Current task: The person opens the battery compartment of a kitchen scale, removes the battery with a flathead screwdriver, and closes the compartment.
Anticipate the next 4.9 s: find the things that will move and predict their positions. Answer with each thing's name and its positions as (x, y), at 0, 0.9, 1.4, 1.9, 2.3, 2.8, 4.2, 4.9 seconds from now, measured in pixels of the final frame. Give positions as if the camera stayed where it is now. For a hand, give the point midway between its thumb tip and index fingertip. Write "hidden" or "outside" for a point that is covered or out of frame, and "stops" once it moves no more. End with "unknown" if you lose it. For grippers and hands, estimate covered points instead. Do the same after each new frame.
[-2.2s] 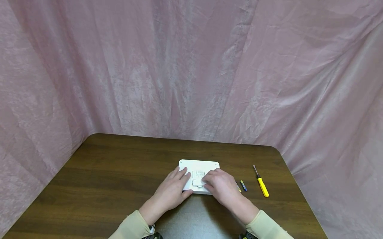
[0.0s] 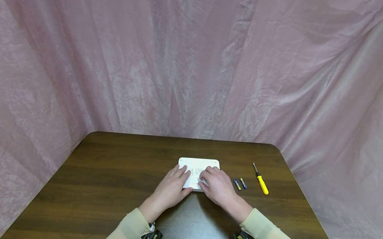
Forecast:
white kitchen scale: (200, 175) (200, 175) (200, 175) (200, 175) (200, 175) (200, 175) (199, 174) (197, 167)
right hand: (199, 181) (200, 191) (199, 191) (201, 190) (210, 177) (214, 170) (212, 170) (213, 161)

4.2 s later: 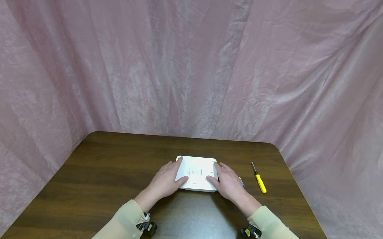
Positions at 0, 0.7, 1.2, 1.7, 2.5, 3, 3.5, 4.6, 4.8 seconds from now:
white kitchen scale: (197, 173) (195, 166) (196, 161) (198, 161) (197, 164) (195, 168) (195, 171) stops
white plastic battery cover: (195, 181) (193, 175) (194, 169) (195, 169) hidden hidden hidden hidden hidden
left hand: (183, 167) (182, 158) (181, 156) (180, 161) (180, 167) (179, 168) (180, 173) (181, 158) (182, 158)
right hand: (210, 169) (211, 160) (212, 157) (212, 161) (211, 171) (208, 174) (208, 179) (204, 192) (204, 191)

